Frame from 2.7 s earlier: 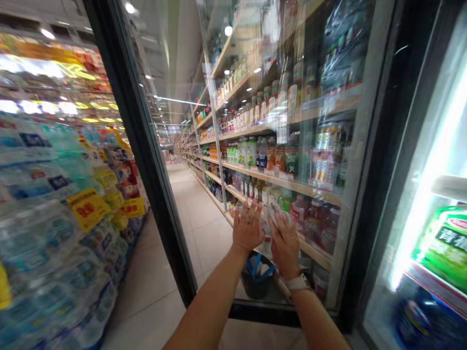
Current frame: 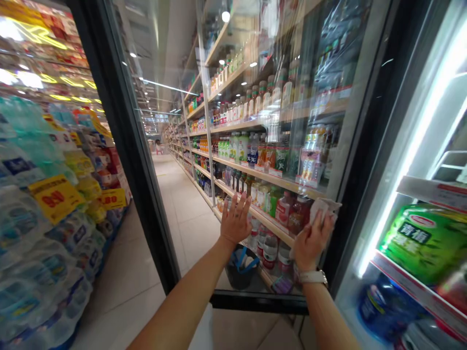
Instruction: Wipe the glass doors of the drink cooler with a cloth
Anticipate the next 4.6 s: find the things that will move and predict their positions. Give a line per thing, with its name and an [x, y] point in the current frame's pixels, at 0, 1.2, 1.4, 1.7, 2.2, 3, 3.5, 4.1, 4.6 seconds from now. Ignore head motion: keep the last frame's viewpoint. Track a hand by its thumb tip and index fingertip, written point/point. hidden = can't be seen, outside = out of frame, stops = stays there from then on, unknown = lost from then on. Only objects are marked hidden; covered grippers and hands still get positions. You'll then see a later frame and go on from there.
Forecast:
white cloth: [322, 212] [295, 212] [255, 213] [309, 207] [256, 214] [256, 213] [334, 212] [269, 217] [288, 208]
right hand: [310, 227]/[320, 211] [278, 229]/[286, 212] [251, 234]/[247, 216] [301, 228]/[304, 209] [251, 232]/[247, 216] [255, 230]/[254, 211] [323, 225]/[335, 210] [259, 225]/[259, 211] [275, 222]/[286, 207]

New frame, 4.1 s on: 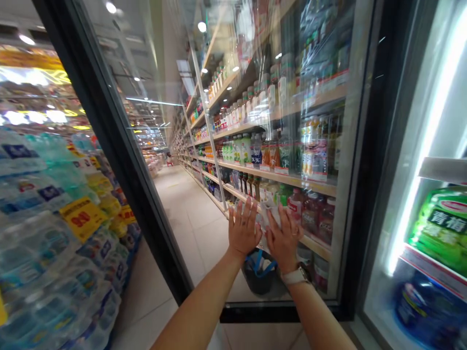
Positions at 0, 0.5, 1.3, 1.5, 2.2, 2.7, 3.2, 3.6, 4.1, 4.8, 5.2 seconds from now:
white cloth: [277, 218] [296, 207] [308, 208] [276, 214] [295, 208] [330, 209] [265, 220] [336, 205] [264, 219] [311, 208] [281, 215]
right hand: [268, 227]/[266, 213] [284, 223]/[293, 206] [297, 221]/[309, 206] [269, 229]/[270, 213] [284, 225]/[292, 209] [319, 222]/[330, 206] [262, 234]/[257, 221] [327, 218]/[335, 203] [259, 233]/[253, 221] [301, 223]/[305, 206] [280, 229]/[270, 217]

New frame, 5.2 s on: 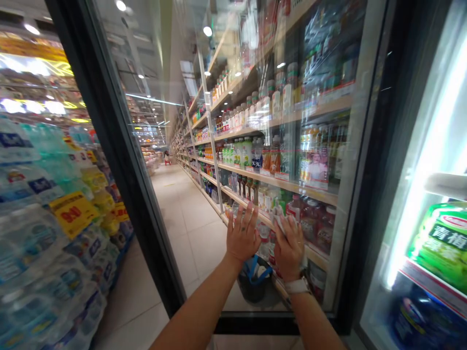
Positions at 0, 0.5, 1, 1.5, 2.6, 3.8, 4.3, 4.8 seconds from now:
white cloth: [282, 221] [307, 215] [313, 211] [271, 222] [279, 218] [299, 214] [332, 208] [312, 212]
right hand: [280, 235]/[270, 222] [299, 231]/[301, 214] [312, 229]/[308, 211] [271, 238]/[265, 223] [280, 234]/[272, 220] [291, 231]/[288, 214] [318, 221]/[328, 204] [304, 226]/[307, 208]

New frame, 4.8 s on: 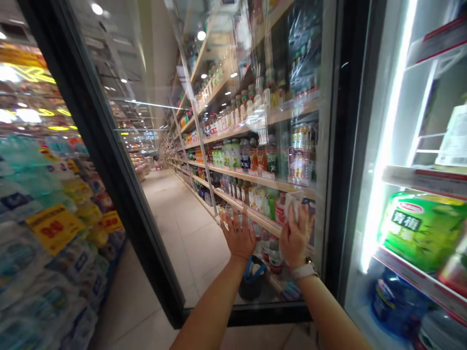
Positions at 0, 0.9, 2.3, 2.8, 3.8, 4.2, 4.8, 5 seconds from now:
white cloth: [293, 208] [295, 210] [310, 209] [279, 236] [313, 210] [265, 251] [275, 238] [267, 253]
right hand: [286, 222]/[288, 205] [288, 228]/[290, 211] [304, 228]/[304, 211] [284, 249]/[268, 243] [308, 230]/[308, 213] [268, 262]/[254, 259] [278, 249]/[265, 237] [270, 266]/[259, 263]

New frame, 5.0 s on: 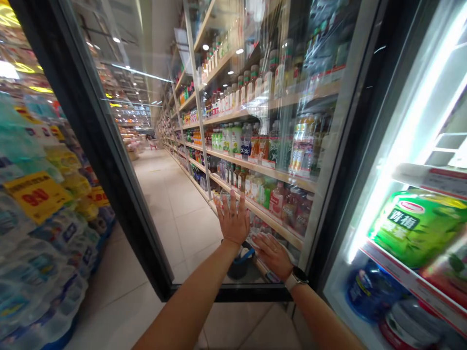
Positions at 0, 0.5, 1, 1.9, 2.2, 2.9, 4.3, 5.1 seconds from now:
white cloth: [259, 239] [288, 210] [279, 217] [299, 202] [283, 208] [306, 197] [263, 240] [259, 232]
right hand: [261, 251]/[250, 248] [286, 227]/[282, 210] [283, 230]/[270, 222] [301, 218]/[294, 203] [281, 227]/[272, 212] [301, 214]/[302, 197] [270, 248]/[257, 245] [265, 241]/[251, 234]

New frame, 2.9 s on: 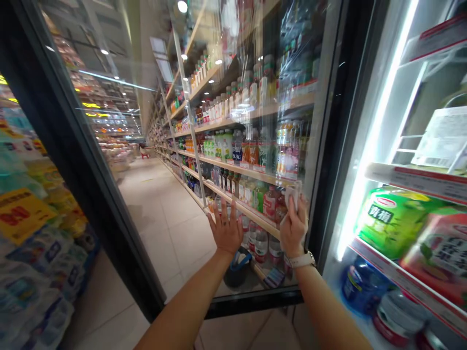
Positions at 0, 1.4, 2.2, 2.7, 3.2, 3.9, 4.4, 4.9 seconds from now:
white cloth: [293, 198] [256, 243] [251, 236] [281, 202] [304, 197] [284, 202] [248, 212] [297, 197]
right hand: [289, 216]/[289, 199] [263, 251]/[251, 249] [258, 245]/[244, 239] [275, 221]/[278, 204] [296, 216]/[299, 199] [282, 220]/[282, 204] [245, 225]/[243, 211] [288, 214]/[295, 198]

